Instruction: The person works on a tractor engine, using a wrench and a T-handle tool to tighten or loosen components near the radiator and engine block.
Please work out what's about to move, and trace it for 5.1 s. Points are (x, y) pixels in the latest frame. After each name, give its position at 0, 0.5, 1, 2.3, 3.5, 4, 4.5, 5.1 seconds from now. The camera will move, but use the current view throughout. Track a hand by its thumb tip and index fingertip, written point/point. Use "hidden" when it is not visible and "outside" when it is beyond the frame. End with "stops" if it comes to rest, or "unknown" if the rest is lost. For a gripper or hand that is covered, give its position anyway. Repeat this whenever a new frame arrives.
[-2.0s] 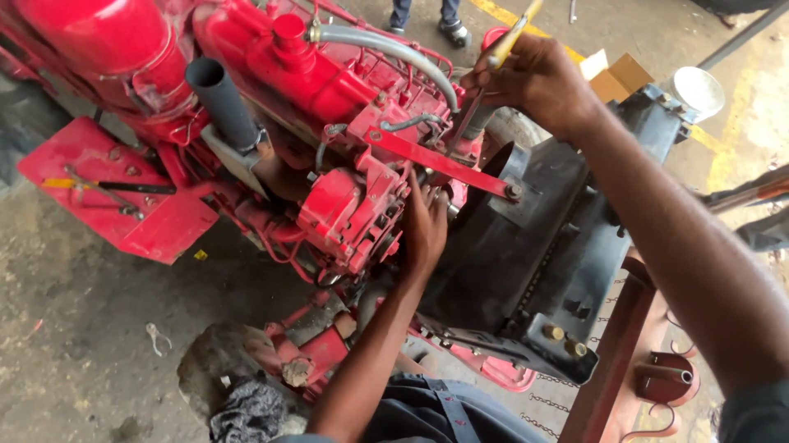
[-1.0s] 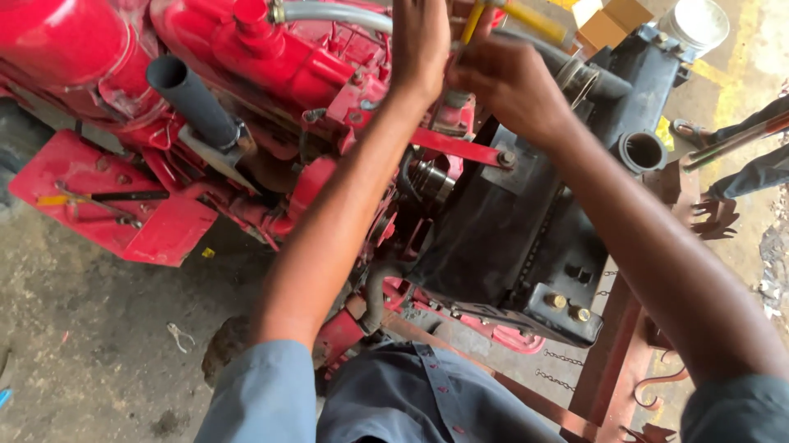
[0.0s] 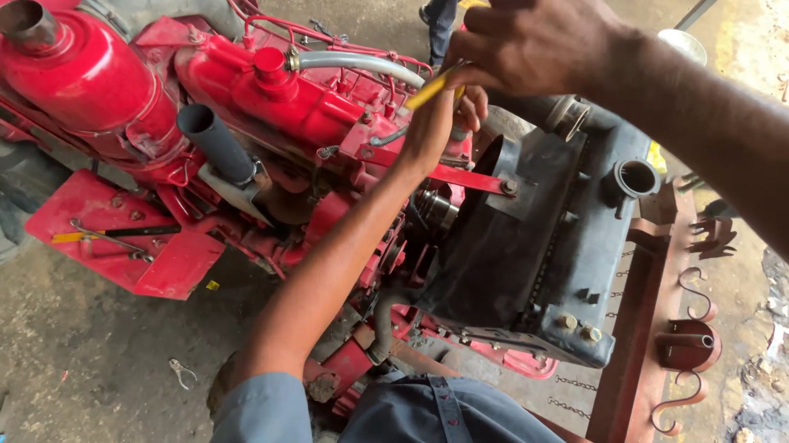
yellow T-handle socket wrench: (446, 81) (433, 61) (465, 101) (454, 102) (445, 102) (426, 107) (486, 184) (407, 88)
left hand: (451, 61)/(482, 94) (453, 93)/(449, 125) (468, 107)/(471, 112) (537, 124)/(537, 104) (430, 53)/(441, 42) (418, 129)/(432, 136) (463, 140)/(460, 156) (457, 131)/(452, 139)
right hand: (455, 88)/(461, 45) (466, 66)/(414, 67) (465, 105)/(479, 73) (377, 68)/(371, 83) (460, 144)/(484, 138) (344, 142)/(354, 137) (391, 35)/(366, 31) (432, 97)/(440, 87)

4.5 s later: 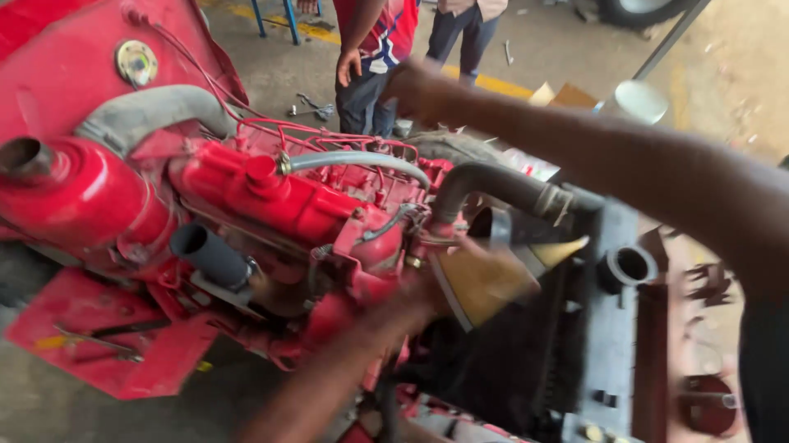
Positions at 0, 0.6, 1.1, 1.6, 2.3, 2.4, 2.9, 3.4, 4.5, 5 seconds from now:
yellow T-handle socket wrench: (508, 265) (419, 179) (468, 190) (424, 193) (500, 200) (491, 196) (497, 211) (530, 189) (499, 210) (478, 195)
left hand: (480, 224)/(476, 236) (471, 213)/(466, 219) (464, 202)/(468, 201) (472, 214)/(471, 216) (528, 257)/(513, 228) (566, 272)/(566, 253) (523, 215)/(511, 205) (531, 129)/(537, 155) (619, 240)/(606, 226) (416, 162)/(434, 149)
right hand: (394, 126)/(369, 123) (448, 190)/(453, 178) (493, 218)/(459, 198) (429, 209)/(405, 210) (422, 183)/(395, 190) (413, 179)/(391, 185) (448, 130)/(435, 119) (523, 272)/(507, 276) (428, 202)/(425, 205) (537, 182)/(548, 195)

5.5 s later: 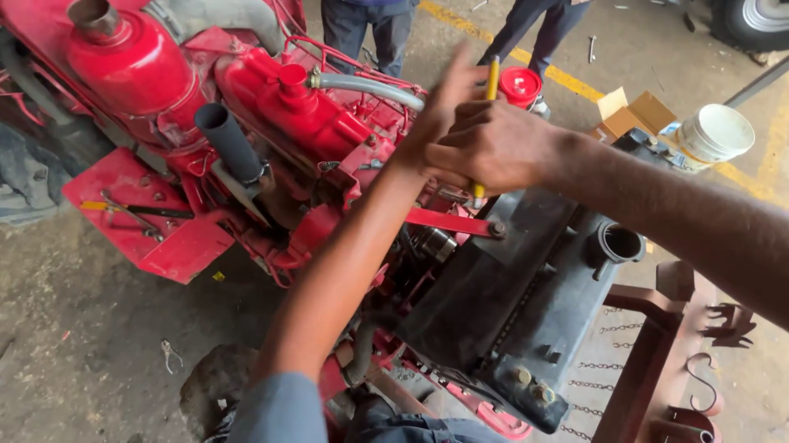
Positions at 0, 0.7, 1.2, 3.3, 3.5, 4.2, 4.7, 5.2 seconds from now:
yellow T-handle socket wrench: (486, 129) (438, 104) (469, 118) (420, 96) (469, 128) (495, 81) (505, 117) (501, 94)
left hand: (467, 54)/(493, 74) (404, 110)/(429, 104) (485, 55)/(511, 106) (442, 50)/(448, 80) (479, 71)/(503, 67) (487, 63)/(502, 78) (493, 73)/(517, 95) (477, 68)/(497, 83)
right hand: (438, 174)/(445, 154) (441, 125)/(426, 86) (479, 192)/(464, 174) (490, 139)/(443, 80) (458, 146)/(430, 102) (486, 127)/(471, 93) (500, 136)/(499, 111) (516, 147)/(516, 110)

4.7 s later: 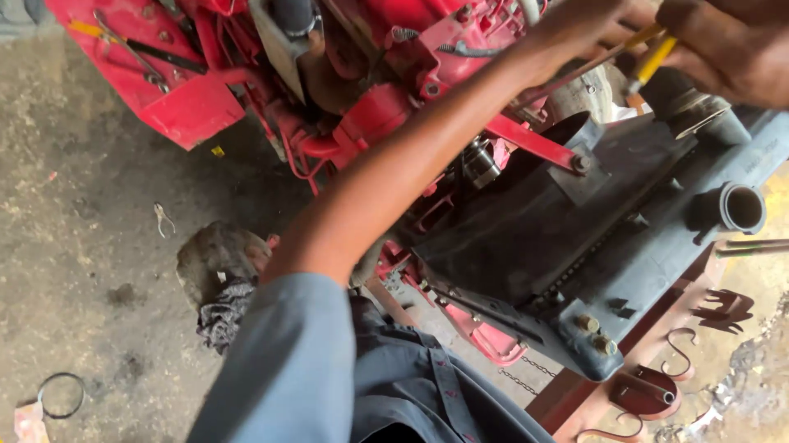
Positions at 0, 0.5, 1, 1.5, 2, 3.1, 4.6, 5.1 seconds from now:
yellow T-handle socket wrench: (647, 39) (661, 6) (635, 66) (676, 28) (649, 18) (654, 51) (637, 85) (601, 57)
left hand: outside/(661, 13) outside outside/(728, 9) (717, 117)/outside (700, 44)/outside outside/(724, 25) outside/(691, 27) unknown
right hand: (645, 63)/(659, 29) (663, 83)/(683, 32) (652, 84)/(669, 36) outside/(670, 8) (699, 21)/outside (656, 93)/(644, 66) (661, 115)/(656, 61) unknown

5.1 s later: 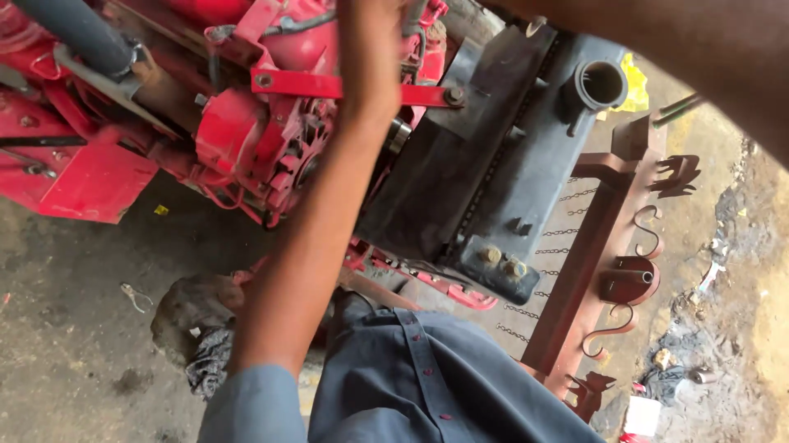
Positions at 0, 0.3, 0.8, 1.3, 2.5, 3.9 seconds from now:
yellow T-handle socket wrench: (448, 3) outside outside outside (494, 5) outside

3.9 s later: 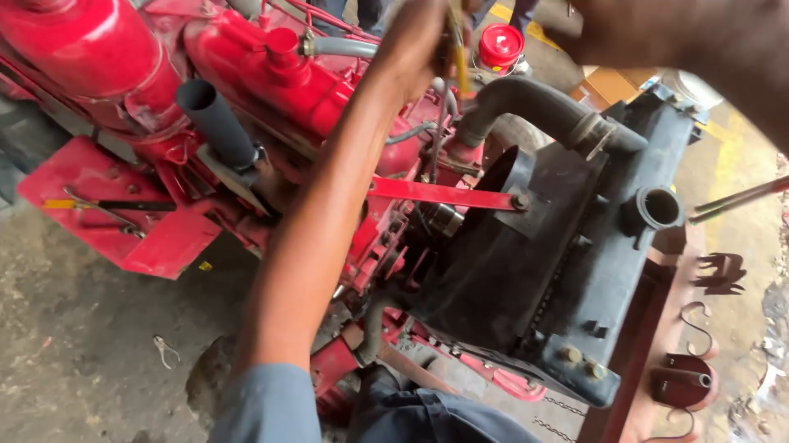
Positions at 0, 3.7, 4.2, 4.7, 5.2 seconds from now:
yellow T-handle socket wrench: (456, 52) (514, 67) (492, 59) (492, 116) (484, 94)
left hand: outside/(473, 10) (528, 58)/(458, 30) (566, 108)/(468, 39) (529, 105)/(493, 95) (497, 5)/(517, 38)

